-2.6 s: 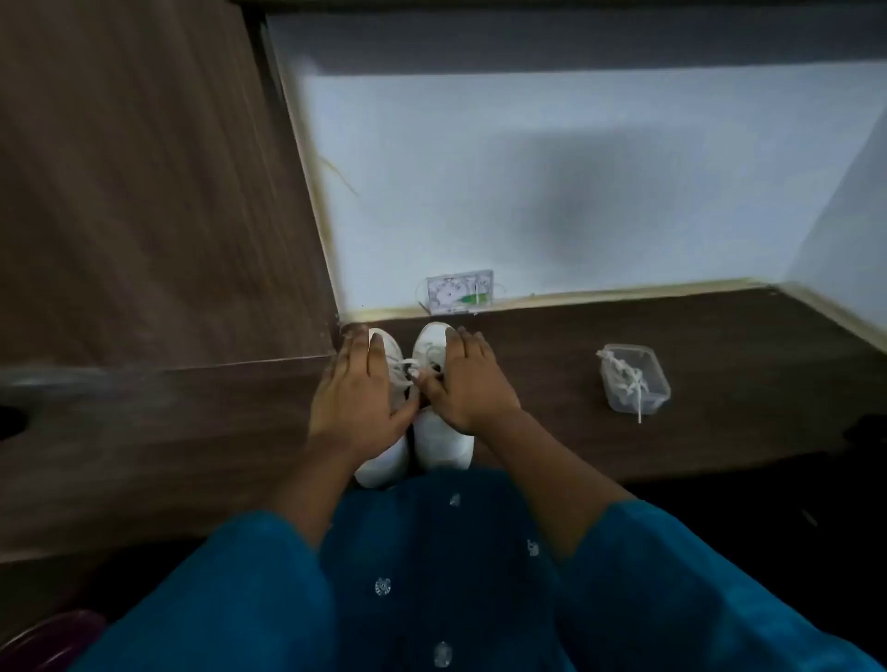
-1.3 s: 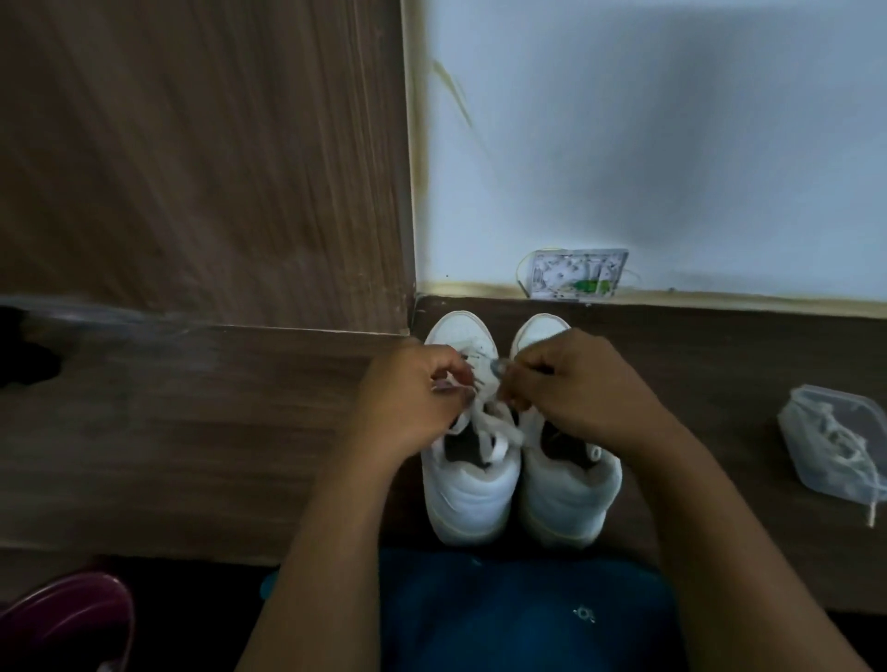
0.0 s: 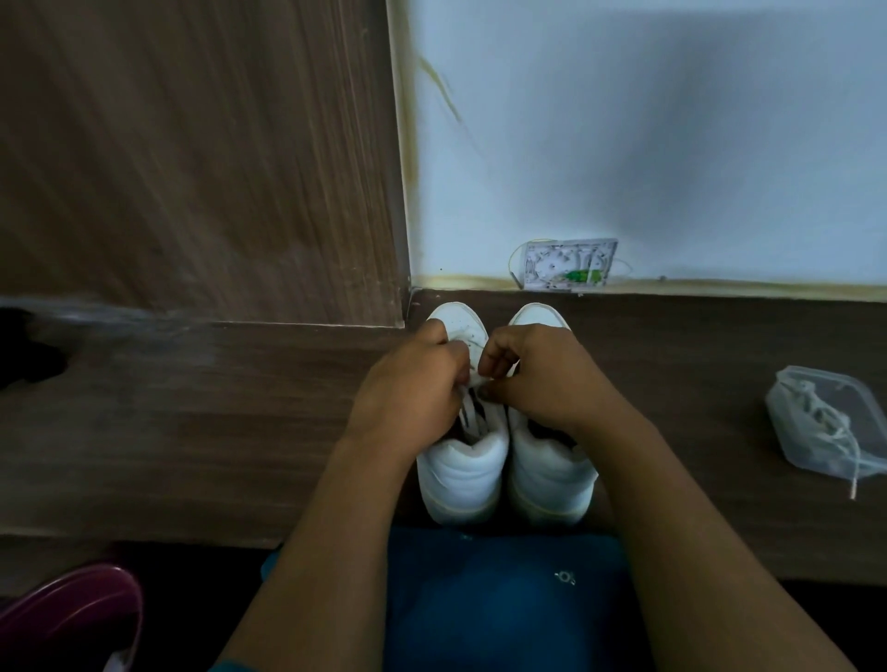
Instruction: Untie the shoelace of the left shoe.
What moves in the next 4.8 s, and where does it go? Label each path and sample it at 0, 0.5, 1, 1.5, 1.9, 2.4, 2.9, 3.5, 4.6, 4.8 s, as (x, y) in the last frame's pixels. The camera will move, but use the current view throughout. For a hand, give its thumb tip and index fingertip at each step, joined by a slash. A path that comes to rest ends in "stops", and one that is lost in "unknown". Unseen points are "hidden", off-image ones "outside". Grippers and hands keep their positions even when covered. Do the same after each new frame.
white shoelace: (471, 391) (473, 383) (466, 373) (468, 377) (462, 383) (460, 376) stops
left hand: (458, 376)/(463, 371) (462, 382)/(463, 377) (442, 371)/(454, 366) (450, 367)/(461, 359) (447, 375)/(450, 364) (441, 377)/(444, 373) (444, 378)/(453, 373) (442, 378)/(450, 375) (441, 369)/(449, 373) (438, 365)/(448, 368)
right hand: (478, 389)/(478, 377) (477, 389)/(471, 372) (479, 362)/(471, 361) (474, 358)/(467, 359) (470, 374)/(449, 351) (482, 370)/(471, 342) (471, 366)/(459, 340) (468, 370)/(459, 342) (475, 371)/(472, 352) (464, 367)/(462, 346)

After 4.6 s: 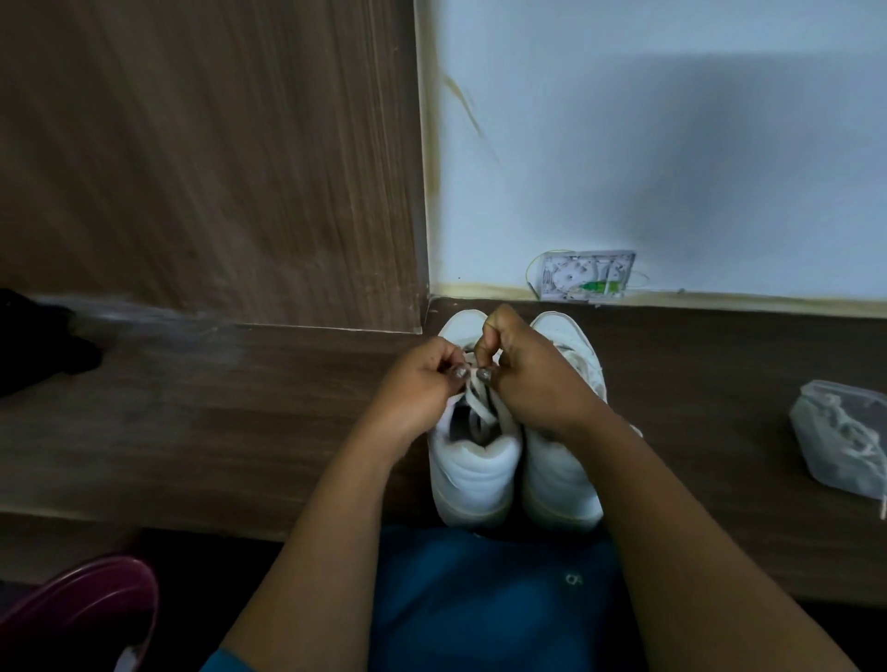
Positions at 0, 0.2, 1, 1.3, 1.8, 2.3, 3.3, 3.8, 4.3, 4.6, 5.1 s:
white shoelace: (473, 382) (470, 377) (472, 370) (471, 364) (468, 378) (471, 379) (470, 375) (477, 369) (480, 369) (482, 358) (486, 361)
left hand: (457, 370)/(465, 373) (454, 366)/(464, 368) (457, 372)/(473, 366) (460, 351)/(466, 349) (384, 312)/(387, 315) (386, 328)/(332, 304) (458, 373)/(467, 375) (471, 346)/(477, 351) (473, 350)/(482, 352) (483, 368)/(492, 365) (487, 355)/(502, 339)
right hand: (490, 373)/(488, 352) (480, 368)/(478, 346) (489, 355)/(481, 359) (497, 353)/(484, 366) (490, 316)/(487, 320) (581, 322)/(574, 300) (492, 358)/(483, 358) (495, 362)/(479, 367) (485, 357)/(485, 360) (496, 335)/(484, 331) (502, 328)/(500, 327)

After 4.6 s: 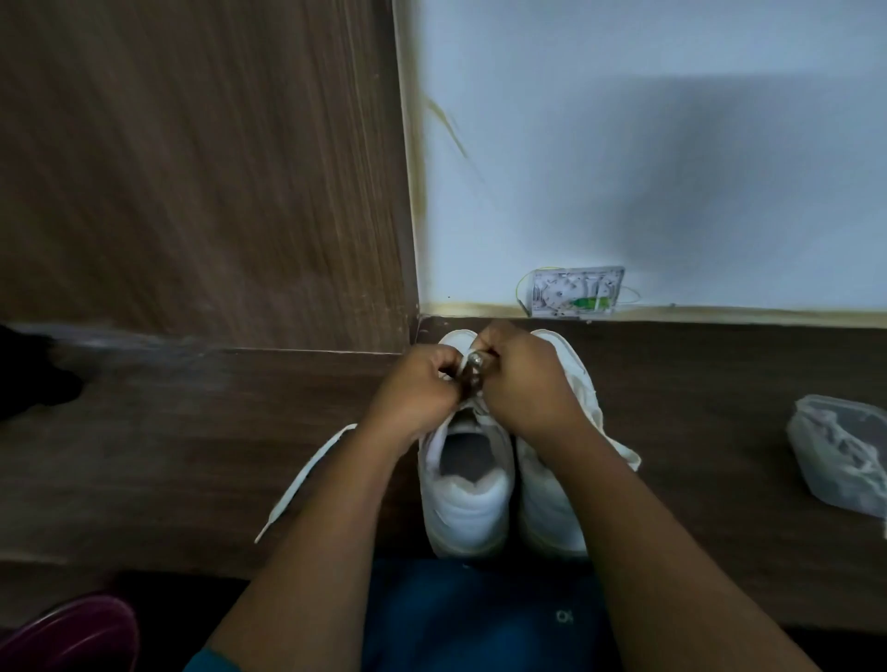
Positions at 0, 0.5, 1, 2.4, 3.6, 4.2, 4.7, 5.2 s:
white shoelace: (471, 382) (475, 385) (471, 376) (497, 371) (483, 397) (484, 389) (485, 382) (465, 391)
left hand: (473, 393)/(482, 389) (477, 379)/(491, 363) (476, 352)/(488, 350) (468, 434)/(487, 386) (442, 414)/(476, 381) (437, 409)/(468, 392) (439, 418)/(472, 387) (451, 386)/(455, 392)
right hand: (485, 359)/(473, 354) (491, 351)/(489, 350) (490, 367)/(485, 373) (513, 327)/(512, 329) (490, 392)/(495, 389) (500, 384)/(494, 387) (538, 347)/(530, 319) (482, 386)/(476, 384)

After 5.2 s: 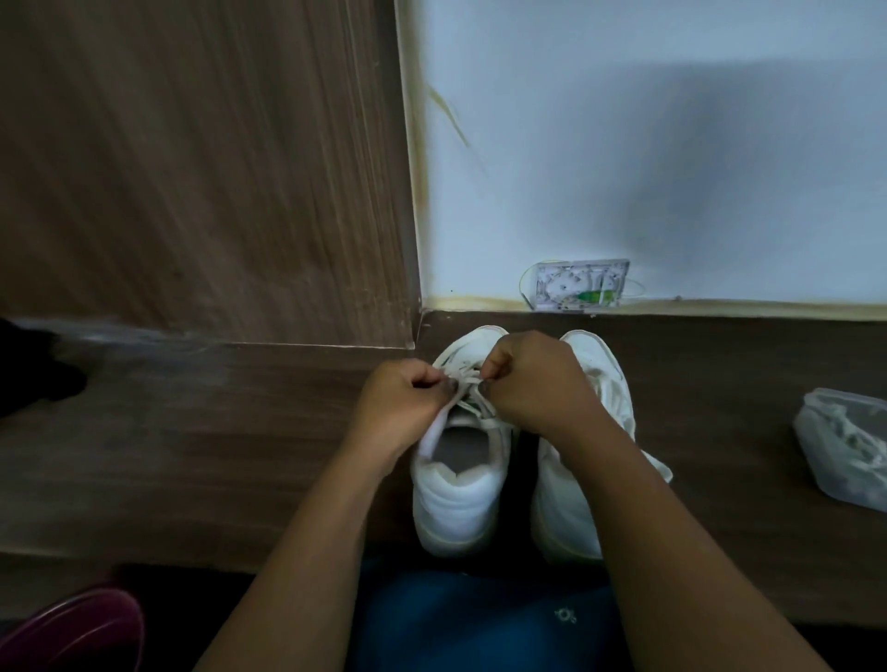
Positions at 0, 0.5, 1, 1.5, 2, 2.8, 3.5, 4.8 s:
white shoelace: (468, 384) (456, 382) (469, 373) (468, 367) (462, 357) (465, 353) (470, 377) (497, 389)
left hand: (454, 379)/(458, 385) (453, 367)/(468, 378) (465, 384)/(467, 381) (485, 332)/(476, 315) (443, 328)/(446, 333) (451, 392)/(473, 379) (472, 365)/(474, 352) (481, 387)/(495, 367)
right hand: (486, 379)/(479, 377) (451, 386)/(463, 390) (472, 371)/(476, 366) (447, 380)/(468, 383) (466, 331)/(469, 348) (476, 308)/(474, 329) (476, 368)/(476, 372) (507, 364)/(499, 370)

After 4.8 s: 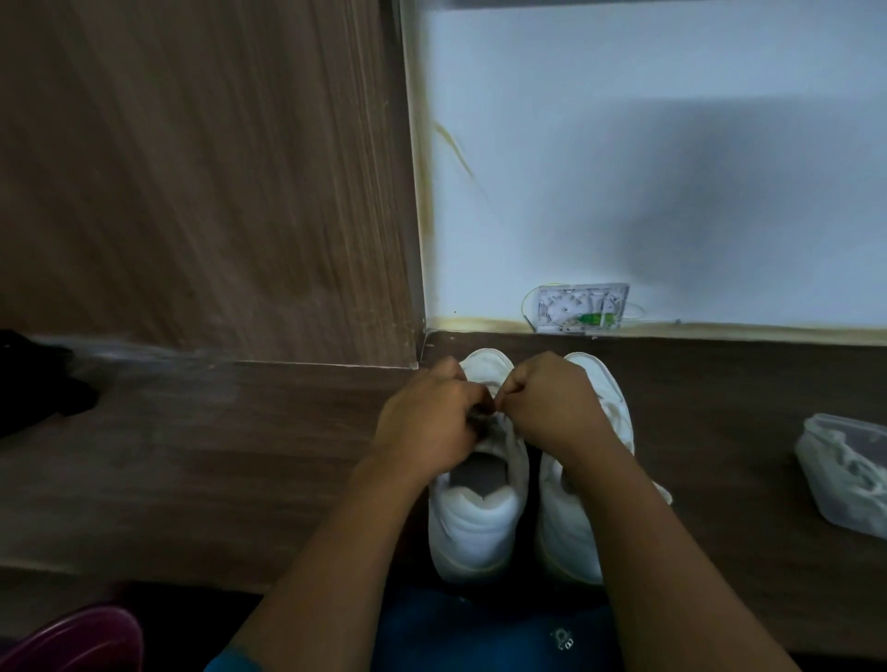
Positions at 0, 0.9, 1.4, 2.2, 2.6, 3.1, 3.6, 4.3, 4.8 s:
white shoelace: (498, 412) (476, 404) (475, 394) (481, 402) (477, 399) (479, 374) (475, 354) (481, 380) (475, 390)
left hand: (482, 410)/(497, 390) (474, 424)/(482, 411) (484, 415)/(495, 408) (485, 424)/(491, 413) (469, 393)/(475, 391) (494, 408)/(508, 399) (491, 421)/(507, 388) (477, 394)/(489, 391) (491, 399)/(498, 372)
right hand: (508, 387)/(500, 393) (485, 400)/(481, 407) (482, 383)/(475, 374) (484, 420)/(488, 386) (501, 399)/(488, 400) (480, 355)/(470, 350) (498, 343)/(482, 346) (495, 345)/(484, 342) (491, 361)/(478, 353)

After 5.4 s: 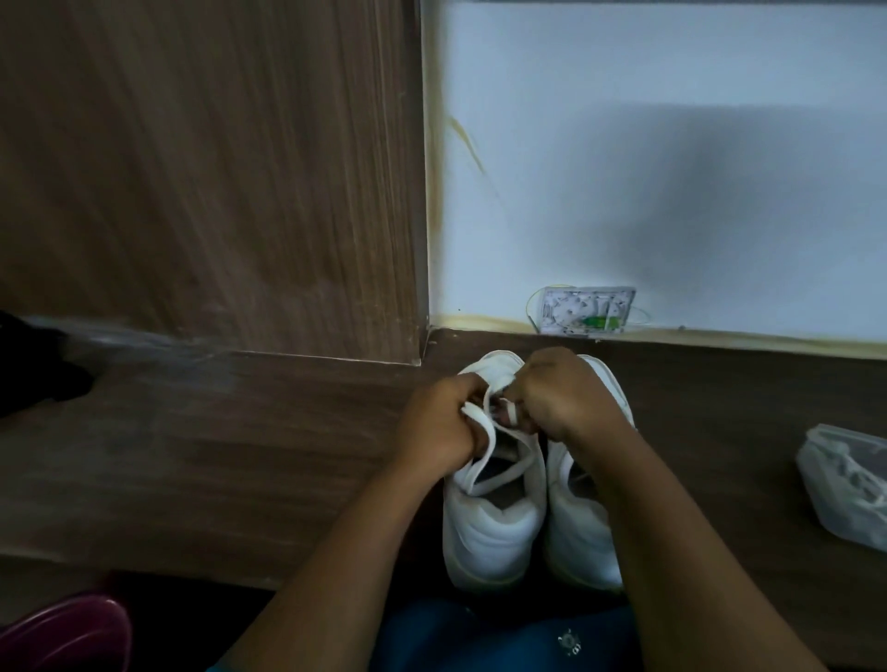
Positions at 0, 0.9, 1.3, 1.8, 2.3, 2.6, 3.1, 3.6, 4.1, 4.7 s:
white shoelace: (491, 423) (482, 431) (487, 423) (490, 423) (496, 431) (508, 410) (501, 384) (495, 385) (501, 419) (501, 415)
left hand: (488, 418)/(501, 406) (468, 412)/(474, 397) (465, 414)/(487, 399) (464, 404)/(488, 403) (510, 371)/(519, 380) (491, 401)/(512, 397) (508, 347)/(520, 355) (493, 355)/(515, 354) (498, 403)/(487, 416) (488, 391)/(486, 374)
right hand: (489, 399)/(486, 409) (488, 410)/(474, 400) (495, 395)/(480, 387) (503, 387)/(487, 389) (491, 397)/(505, 404) (513, 363)/(509, 378) (491, 362)/(484, 369) (494, 391)/(488, 398) (512, 385)/(513, 396) (514, 382)/(512, 399)

